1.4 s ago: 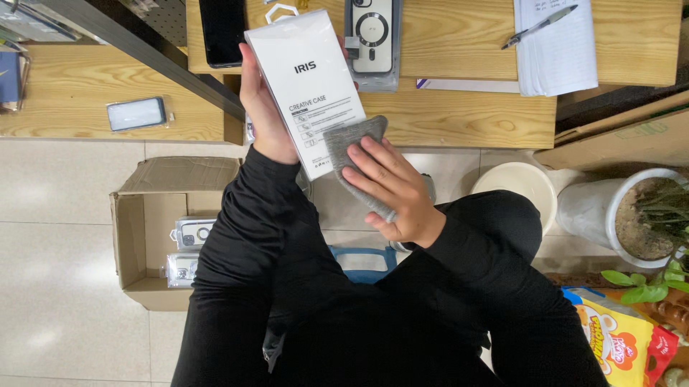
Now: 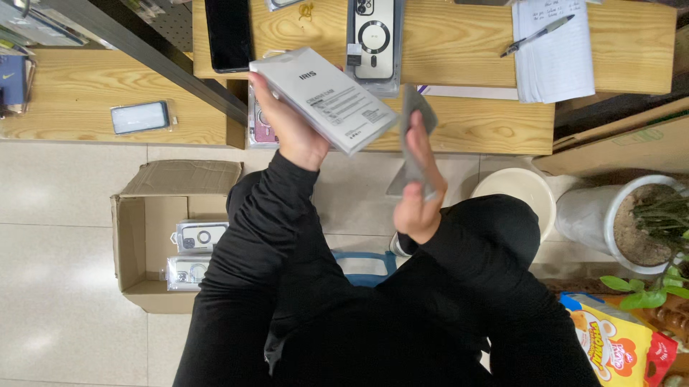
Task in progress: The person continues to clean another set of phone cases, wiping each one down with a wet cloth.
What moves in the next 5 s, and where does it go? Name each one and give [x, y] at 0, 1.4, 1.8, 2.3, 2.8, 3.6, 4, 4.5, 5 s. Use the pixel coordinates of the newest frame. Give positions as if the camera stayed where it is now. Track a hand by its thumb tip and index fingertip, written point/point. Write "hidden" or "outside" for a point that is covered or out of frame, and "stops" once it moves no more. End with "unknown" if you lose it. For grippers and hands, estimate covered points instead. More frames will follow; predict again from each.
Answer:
IRIS phone case package with ring: [323, 99] [388, 147] [386, 138] [413, 122] [331, 127] [398, 116] [393, 134] [398, 133] [319, 70]
gray cleaning cloth: [412, 142] [432, 123] [451, 121] [429, 136] [393, 171] [459, 114] [428, 84] [411, 105] [345, 191]
left hand: [252, 81]/[304, 60] [342, 95]/[394, 95] [358, 109]/[400, 75] [420, 180]/[396, 76] [405, 132]/[399, 92] [382, 100]/[396, 91] [373, 111]/[416, 102] [367, 107]/[406, 95] [270, 75]/[319, 43]
right hand: [413, 188]/[409, 139] [421, 174]/[416, 112] [501, 134]/[474, 98] [426, 115]/[404, 123] [402, 128]/[387, 129] [498, 94]/[478, 90] [394, 161]/[391, 101] [375, 175]/[371, 118] [351, 239]/[330, 212]

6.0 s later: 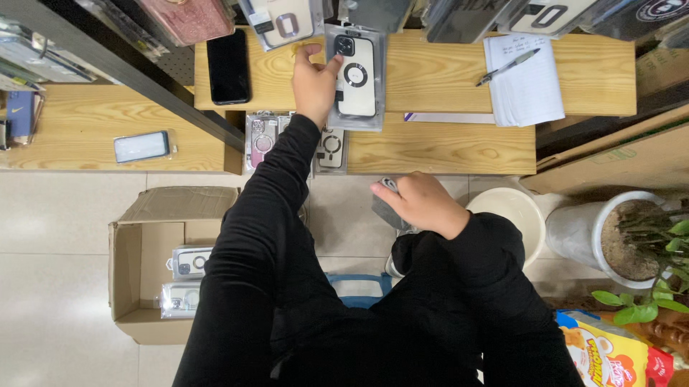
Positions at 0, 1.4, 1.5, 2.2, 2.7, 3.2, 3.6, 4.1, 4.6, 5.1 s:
gray cleaning cloth: [390, 204] [458, 137] [455, 140] [450, 137] [456, 134] [502, 123] [446, 149] [404, 182] [419, 139] [397, 156]
IRIS phone case package with magnetic ring and bar: [331, 146] hidden hidden [331, 135] [369, 149] [431, 159] [429, 123] [340, 168] [321, 178] [353, 196]
left hand: [339, 59]/[326, 54] [353, 79]/[352, 91] [335, 84]/[342, 95] [333, 159]/[333, 181] [371, 172]/[363, 167] [390, 183]/[387, 181] [401, 186]/[390, 169] [319, 158]/[357, 121] [335, 179]/[360, 123] [340, 175]/[372, 137]
right hand: [374, 193]/[412, 204] [505, 107]/[490, 104] [502, 106]/[491, 99] [494, 99]/[484, 110] [500, 107]/[497, 112] [566, 107]/[531, 115] [467, 122]/[454, 122] [383, 170]/[377, 163] [433, 171]/[428, 153] [406, 203]/[400, 147]

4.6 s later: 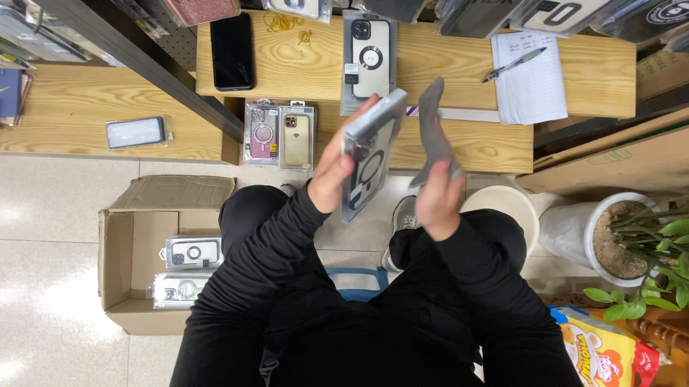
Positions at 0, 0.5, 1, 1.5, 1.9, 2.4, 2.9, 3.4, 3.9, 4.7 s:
gray cleaning cloth: [433, 131] [415, 147] [431, 167] [432, 166] [414, 142] [407, 149] [342, 196] [421, 134] [367, 151] [429, 145]
IRIS phone case package with magnetic ring and bar: [371, 156] [380, 181] [382, 186] [383, 190] [380, 192] [373, 197] [331, 128] [370, 160] [363, 177] [344, 151]
left hand: [350, 167]/[376, 110] [354, 165]/[386, 126] [348, 168]/[387, 148] [347, 178]/[386, 159] [378, 159]/[405, 133] [368, 143]/[398, 139] [277, 94]/[351, 81] [346, 118]/[385, 121] [337, 118]/[391, 126] [309, 111]/[357, 109]
right hand: [447, 163]/[440, 146] [423, 195]/[417, 137] [456, 202]/[444, 145] [456, 201]/[448, 145] [394, 196]/[394, 141] [356, 217]/[363, 160] [328, 250]/[306, 225] [430, 183]/[409, 112] [350, 217]/[341, 168] [452, 162]/[436, 129]

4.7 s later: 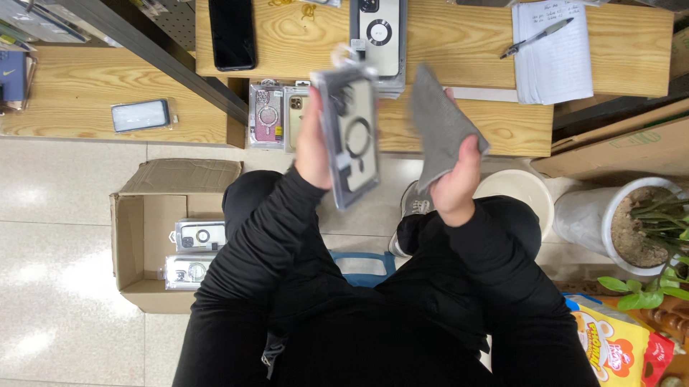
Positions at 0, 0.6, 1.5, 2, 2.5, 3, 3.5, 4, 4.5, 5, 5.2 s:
gray cleaning cloth: [441, 129] [367, 154] [418, 146] [428, 159] [380, 207] [452, 146] [405, 178] [411, 169] [454, 129] [371, 179] [355, 202]
IRIS phone case package with magnetic ring and bar: [350, 135] [347, 125] [327, 114] [378, 179] [328, 121] [386, 157] [330, 119] [305, 84] [394, 139] [357, 125] [326, 117]
left hand: [313, 93]/[364, 91] [288, 91]/[367, 70] [269, 78]/[321, 56] [357, 116]/[394, 117] [279, 79]/[316, 66] [348, 115]/[369, 100] [266, 88]/[298, 85] [239, 94]/[287, 46] [413, 157]/[390, 98] [362, 124]/[343, 84] [319, 96]/[311, 72]
right hand: [466, 147]/[450, 111] [353, 220]/[333, 176] [471, 134]/[425, 115] [449, 229]/[410, 159] [431, 269]/[373, 230] [511, 153]/[451, 102] [432, 187]/[386, 153] [454, 159]/[393, 143] [459, 207]/[435, 130] [384, 251]/[352, 196] [374, 266]/[339, 221]

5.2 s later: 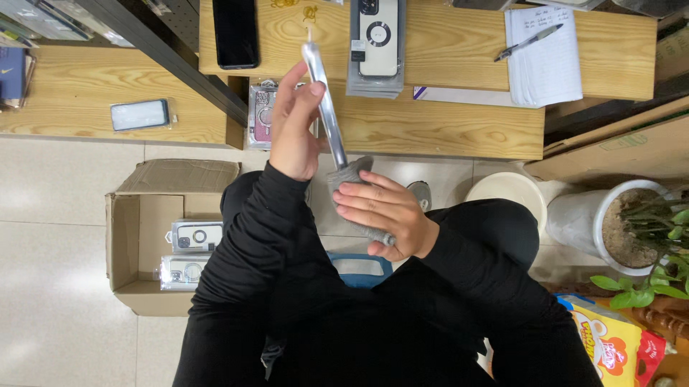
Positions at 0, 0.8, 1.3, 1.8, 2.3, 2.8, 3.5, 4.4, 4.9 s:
gray cleaning cloth: [355, 193] [405, 130] [353, 176] [402, 171] [434, 144] [432, 146] [457, 146] [440, 141] [424, 157]
IRIS phone case package with magnetic ring and bar: [327, 113] [379, 134] [329, 105] [332, 91] [384, 133] [385, 134] [397, 157] [379, 138] [336, 105]
left hand: [321, 91]/[313, 69] [383, 142]/[370, 90] [324, 86]/[320, 65] [352, 113]/[306, 48] [403, 172]/[396, 102] [401, 166]/[400, 108] [414, 198]/[414, 130] [399, 170]/[410, 119] [370, 124]/[352, 81]
right hand: [374, 256]/[339, 214] [405, 190]/[388, 129] [361, 240]/[332, 196] [460, 140]/[402, 134] [474, 149]/[434, 106] [464, 159]/[430, 110] [508, 143]/[448, 105] [470, 152]/[432, 101] [467, 151]/[413, 129]

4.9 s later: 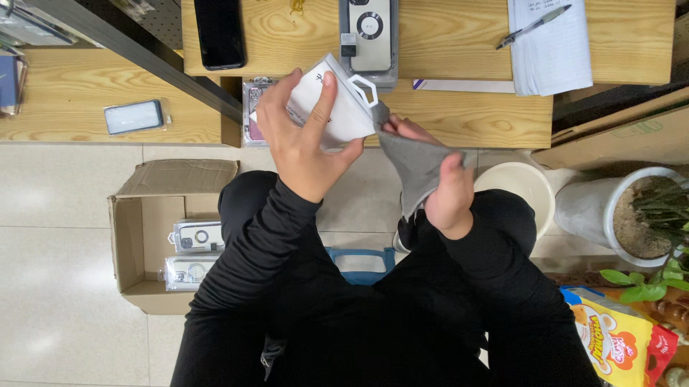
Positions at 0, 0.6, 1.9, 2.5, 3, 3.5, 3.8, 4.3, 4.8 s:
gray cleaning cloth: [416, 163] [402, 163] [418, 152] [392, 125] [404, 123] [410, 158] [452, 121] [396, 122] [409, 146]
IRIS phone case package with magnetic ring and bar: [321, 110] [322, 122] [320, 115] [328, 129] [346, 143] [324, 119] [342, 135] [330, 129] [293, 106]
left hand: [359, 127]/[334, 84] [367, 132]/[369, 104] [367, 127]/[357, 83] [378, 154]/[365, 101] [386, 168]/[382, 119] [362, 142]/[329, 84] [377, 164]/[372, 109] [378, 157]/[359, 106] [332, 117]/[296, 49]
right hand: [460, 157]/[404, 133] [412, 164]/[403, 123] [464, 136]/[434, 115] [405, 182]/[379, 131] [413, 169]/[393, 117] [444, 146]/[413, 135] [492, 126]/[448, 94] [400, 171]/[379, 128] [446, 137]/[403, 134]

